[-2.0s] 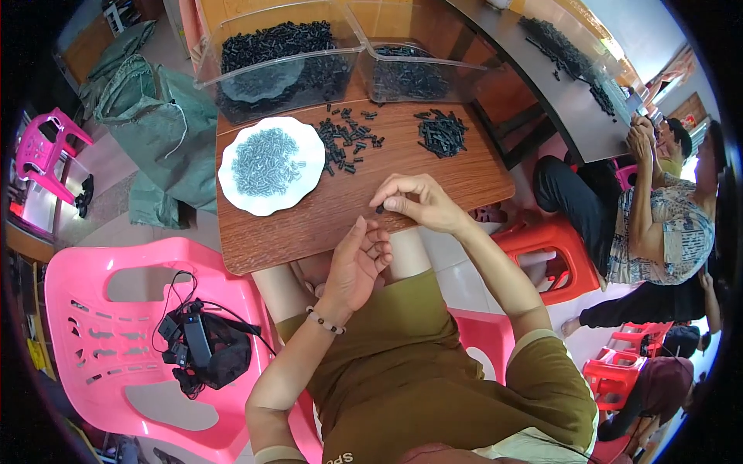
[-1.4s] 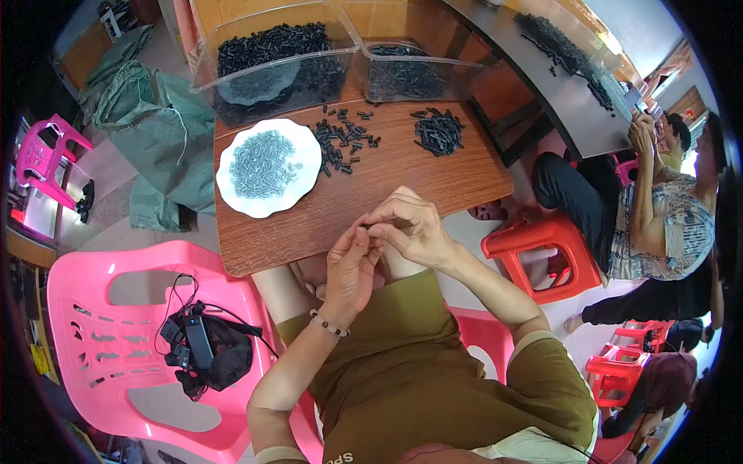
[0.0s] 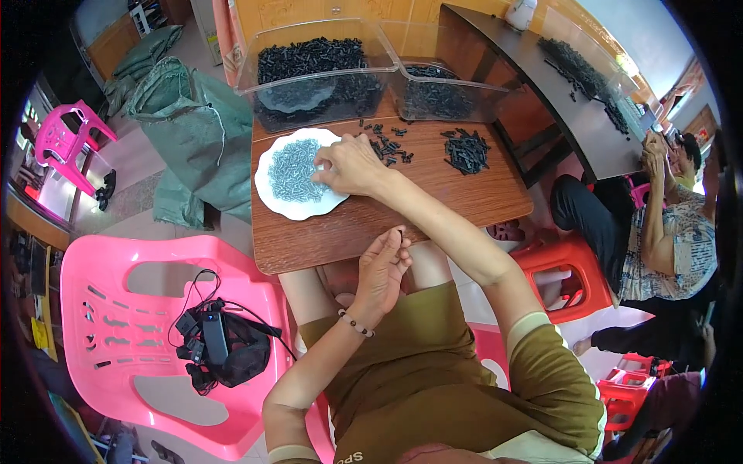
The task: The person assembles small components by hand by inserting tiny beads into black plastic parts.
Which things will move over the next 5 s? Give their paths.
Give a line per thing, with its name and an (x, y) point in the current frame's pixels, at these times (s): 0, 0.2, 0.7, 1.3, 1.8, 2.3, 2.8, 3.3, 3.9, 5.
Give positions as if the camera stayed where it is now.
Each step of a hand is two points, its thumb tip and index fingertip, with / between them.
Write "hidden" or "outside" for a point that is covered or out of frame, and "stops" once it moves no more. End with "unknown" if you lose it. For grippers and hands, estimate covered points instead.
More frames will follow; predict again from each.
small black plastic part: (402, 234) (403, 235) (377, 223) (345, 209) (361, 217) (392, 233) (394, 236) (383, 229) (394, 235) (399, 242)
small black plastic part: hidden hidden hidden hidden hidden hidden (387, 172) (401, 209) (405, 239) (407, 246)
tiny clear bead: hidden hidden (319, 155) (349, 202) (365, 217) hidden hidden hidden hidden hidden
left hand: (392, 234)/(401, 230) (394, 235)/(403, 230) (382, 226)/(391, 219) (333, 209)/(345, 204) (354, 216)/(366, 210) (382, 231)/(392, 229) (384, 235)/(394, 231) (376, 232)/(384, 224) (386, 238)/(392, 228) (396, 247)/(404, 241)
right hand: (323, 178)/(324, 169) (325, 176)/(323, 171) (322, 157)/(320, 149) (356, 201)/(350, 174) (377, 216)/(365, 193) (431, 179)/(432, 175) (399, 175)/(399, 168) (408, 215)/(408, 207) (414, 246)/(411, 238) (414, 250)/(416, 248)

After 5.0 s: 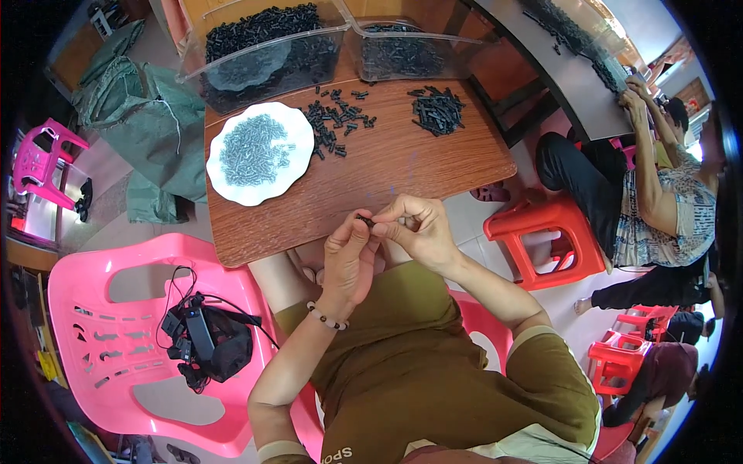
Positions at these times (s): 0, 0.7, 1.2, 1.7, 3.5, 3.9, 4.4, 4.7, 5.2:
small black plastic part: (362, 219) (370, 222) (377, 231) (374, 225) (389, 152) hidden hidden hidden hidden
small black plastic part: (370, 224) (380, 228) (383, 234) (382, 232) (396, 152) hidden hidden hidden hidden
small black plastic part: hidden hidden hidden hidden hidden hidden (341, 150) (339, 156) (337, 200)
left hand: (359, 225)/(368, 217) (363, 230)/(375, 220) (370, 237)/(376, 231) (366, 234)/(375, 225) (351, 212)/(370, 201) (353, 211)/(373, 206) (358, 214)/(371, 218) (356, 212)/(369, 203) (335, 207)/(334, 192)
right hand: (378, 227)/(380, 225) (385, 238)/(360, 211) (385, 241)/(367, 226) (386, 245)/(365, 219) (404, 156)/(405, 152) (426, 7)/(431, 3) (346, 156)/(353, 146) (348, 160)/(353, 152) (354, 203)/(351, 193)

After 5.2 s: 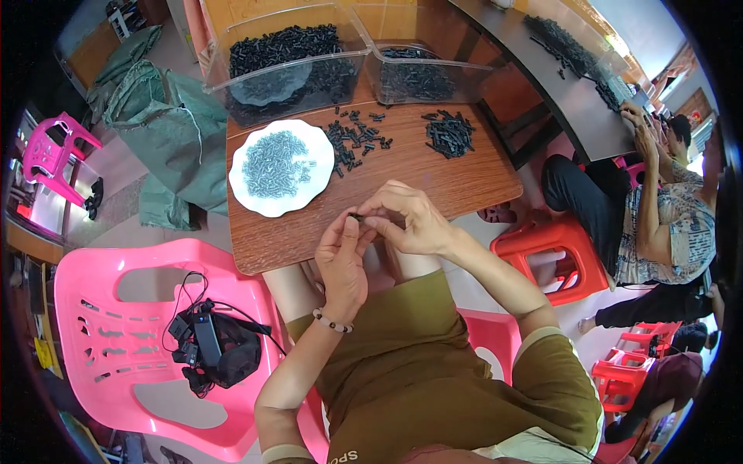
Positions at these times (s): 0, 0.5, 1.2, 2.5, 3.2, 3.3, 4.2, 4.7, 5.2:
small black plastic part: (355, 216) hidden hidden hidden (319, 197) (318, 197) (347, 211) (361, 219) (367, 223)
tiny clear bead: hidden hidden hidden (293, 160) (322, 195) (322, 195) (331, 205) hidden hidden
left hand: (353, 223)/(352, 208) (357, 223)/(366, 213) (361, 222)/(369, 210) (296, 202)/(306, 190) (320, 204)/(321, 201) (319, 205)/(320, 201) (324, 209)/(334, 206) (349, 219)/(362, 216) (360, 222)/(367, 206)
right hand: (372, 219)/(369, 210) (309, 174)/(307, 167) (305, 168)/(305, 166) (294, 159)/(294, 161) (331, 196)/(333, 194) (331, 197)/(333, 195) (340, 204)/(339, 201) (386, 223)/(384, 218) (389, 215)/(388, 210)

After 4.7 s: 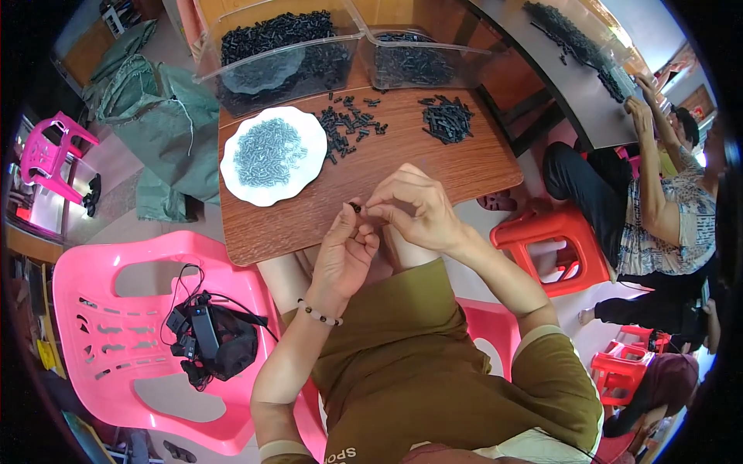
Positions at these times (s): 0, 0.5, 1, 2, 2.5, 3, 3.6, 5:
small black plastic part: (355, 206) (361, 211) (361, 210) (370, 214) (379, 218) (380, 219) (372, 218) (369, 212)
left hand: (342, 206)/(356, 203) (354, 210)/(361, 193) (353, 209)/(364, 195) (357, 212)/(366, 211) (369, 218)/(382, 208) (371, 223)/(382, 215) (365, 218)/(373, 212) (360, 216)/(370, 206)
right hand: (381, 210)/(378, 205) (383, 202)/(382, 197) (383, 206)/(381, 200) (387, 220)/(381, 205) (395, 224)/(395, 214) (394, 228)/(395, 217) (396, 146)/(398, 140) (399, 205)/(394, 198)

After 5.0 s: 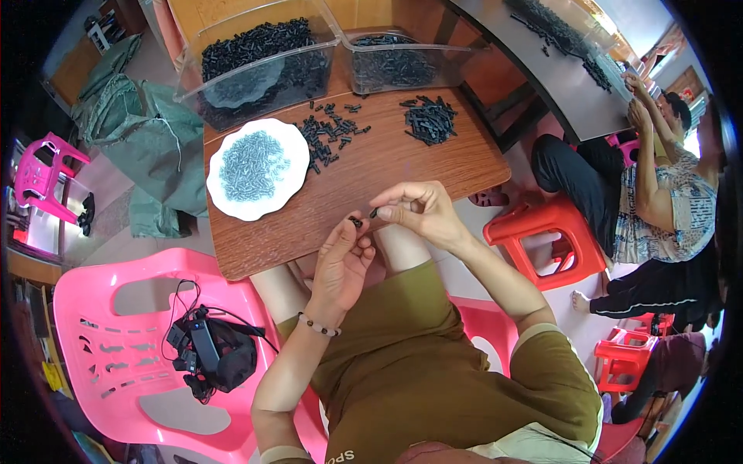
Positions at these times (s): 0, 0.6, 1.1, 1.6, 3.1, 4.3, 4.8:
small black plastic part: (354, 220) (358, 224) (364, 229) (365, 231) (367, 231) (380, 240) (381, 241)
small black plastic part: (374, 212) (369, 230) (372, 235) (371, 236) (375, 236) (386, 246) (387, 247)
left hand: (346, 224)/(355, 214) (350, 226)/(360, 217) (356, 230)/(366, 223) (358, 232)/(368, 224) (359, 234)/(372, 227) (371, 244)/(382, 239) (377, 242)/(388, 239)
right hand: (383, 212)/(378, 205) (379, 240)/(380, 232) (381, 242)/(380, 235) (381, 244)/(382, 240) (384, 243)/(386, 238) (391, 255)/(369, 231) (402, 247)/(375, 233)

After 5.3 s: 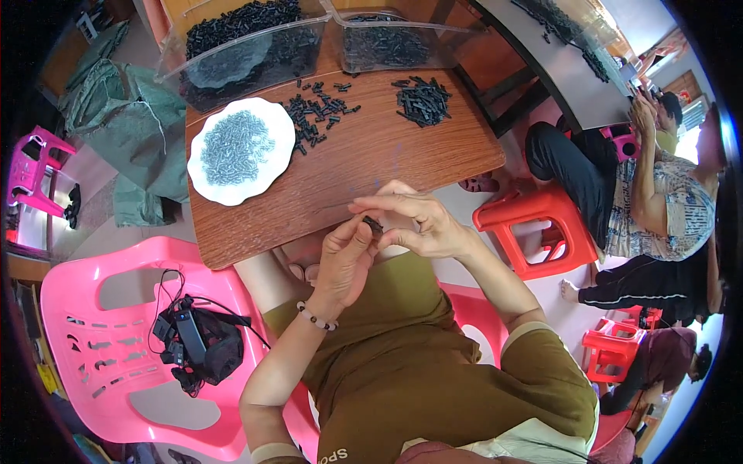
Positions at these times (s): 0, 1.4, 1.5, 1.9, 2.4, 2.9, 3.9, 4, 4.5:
small black plastic part: (377, 227) (364, 220) (366, 220) (368, 224) (367, 220) (379, 229) (384, 237) (384, 237) (379, 231)
left hand: (361, 229)/(375, 215) (349, 221)/(360, 210) (351, 221)/(361, 210) (356, 224)/(366, 216) (352, 218)/(364, 208) (361, 226)/(376, 218) (371, 232)/(381, 228) stops
right hand: (382, 247)/(361, 205) (377, 228)/(382, 215) (377, 230)/(381, 217) (382, 229)/(382, 221) (381, 224)/(384, 212) (387, 241)/(379, 200) (384, 254)/(371, 224) (385, 253)/(372, 222) (380, 245)/(370, 218)

